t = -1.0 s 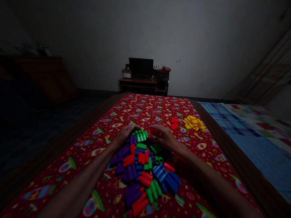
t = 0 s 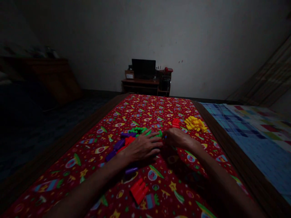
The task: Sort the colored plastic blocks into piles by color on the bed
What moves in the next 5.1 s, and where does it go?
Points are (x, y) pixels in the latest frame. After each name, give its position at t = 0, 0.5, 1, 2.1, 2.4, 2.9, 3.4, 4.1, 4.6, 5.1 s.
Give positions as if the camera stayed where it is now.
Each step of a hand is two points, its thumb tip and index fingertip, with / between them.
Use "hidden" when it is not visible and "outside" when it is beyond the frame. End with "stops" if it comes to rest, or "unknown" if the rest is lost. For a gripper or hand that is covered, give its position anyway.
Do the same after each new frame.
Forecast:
red plastic block: (164, 150) (161, 139) (174, 125) (174, 125) hidden hidden hidden hidden hidden hidden
red plastic block: (139, 191) (143, 193) (151, 160) (149, 161) (149, 161) (149, 161) (149, 161) (149, 161) (149, 161) (146, 161)
red plastic block: (130, 141) (132, 139) (132, 139) (152, 135) (175, 130) (176, 131) hidden hidden hidden hidden
red plastic block: (146, 159) (145, 143) (145, 143) (145, 143) (145, 143) (160, 134) (172, 126) hidden hidden hidden
red plastic block: hidden hidden hidden hidden hidden (129, 138) (131, 134) (143, 136) (172, 124) hidden
left hand: (158, 150)/(162, 147) (142, 196)/(157, 183) (150, 153)/(158, 144) (145, 137)/(146, 137) (132, 141)/(133, 137) (131, 139)/(134, 133) (135, 135)/(135, 128) (144, 139)/(143, 132) (130, 131)/(131, 128) (137, 162)/(138, 142)
right hand: (165, 139)/(164, 140) (163, 142)/(161, 139) (183, 125)/(180, 126) (153, 138)/(155, 137) (174, 127)/(178, 129) (144, 148)/(140, 147) (172, 121)/(168, 121) (150, 138)/(144, 134) (172, 126)/(170, 124) (149, 160)/(148, 158)

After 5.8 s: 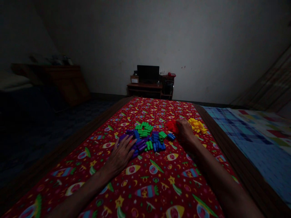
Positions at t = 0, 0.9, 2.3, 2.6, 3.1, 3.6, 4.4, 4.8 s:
red plastic block: hidden (130, 142) (130, 142) (131, 141) (131, 138) (132, 135) (178, 120) hidden
left hand: (132, 150)/(136, 140) (133, 151)/(136, 141) (133, 152)/(136, 140) (137, 150)/(134, 134) (137, 138)/(138, 135) (133, 138)/(136, 134) (139, 138)/(141, 137) (127, 132)/(129, 127)
right hand: (177, 123)/(176, 125) (170, 132)/(172, 121) (169, 130)/(169, 120) (163, 143)/(160, 134) (162, 145)/(159, 143) (155, 143)/(151, 142) (176, 119)/(176, 117) (167, 135)/(166, 131)

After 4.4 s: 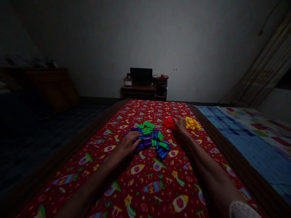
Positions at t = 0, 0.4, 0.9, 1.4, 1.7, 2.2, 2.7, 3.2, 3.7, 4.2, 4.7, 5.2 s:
green plastic block: (160, 136) (160, 136) (155, 138) (186, 136) (196, 136) (201, 139) stops
green plastic block: (163, 145) (163, 145) (163, 145) (163, 145) (163, 145) (163, 139) (194, 134) (194, 137) (194, 137) hidden hidden hidden
green plastic block: (154, 143) (154, 143) (154, 143) (154, 143) (154, 143) (154, 143) (154, 143) (155, 141) (156, 140) (189, 135) (195, 138) (195, 138)
left hand: (140, 139)/(142, 137) (127, 134)/(128, 129) (135, 137)/(137, 131) (135, 138)/(137, 134) (135, 138)/(137, 134) (135, 137)/(137, 134) (134, 138)/(137, 134) (134, 138)/(137, 134) (135, 138)/(137, 135) (134, 138)/(136, 137) (133, 135)/(135, 135) (153, 144)/(155, 146)
right hand: (173, 118)/(173, 117) (167, 134)/(165, 130) (155, 140)/(154, 132) (188, 133)/(184, 134) (195, 132)/(193, 130) (165, 143)/(164, 143) (193, 134)/(195, 135) (155, 145)/(152, 144) (156, 144)/(156, 141) (191, 132)/(192, 137) (202, 133)/(202, 136) (158, 147)/(154, 144)

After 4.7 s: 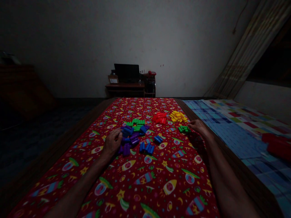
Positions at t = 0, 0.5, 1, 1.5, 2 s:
green plastic block: (137, 128) (137, 128) (138, 128) (141, 130) (148, 132)
left hand: (122, 134)/(124, 133) (142, 139)/(144, 141) (138, 132)/(138, 128) (140, 133)/(140, 130) (148, 135)/(148, 131)
right hand: (188, 125)/(188, 127) (147, 142)/(144, 139) (151, 140)/(148, 138) (152, 135)/(149, 134) (152, 135)/(148, 131)

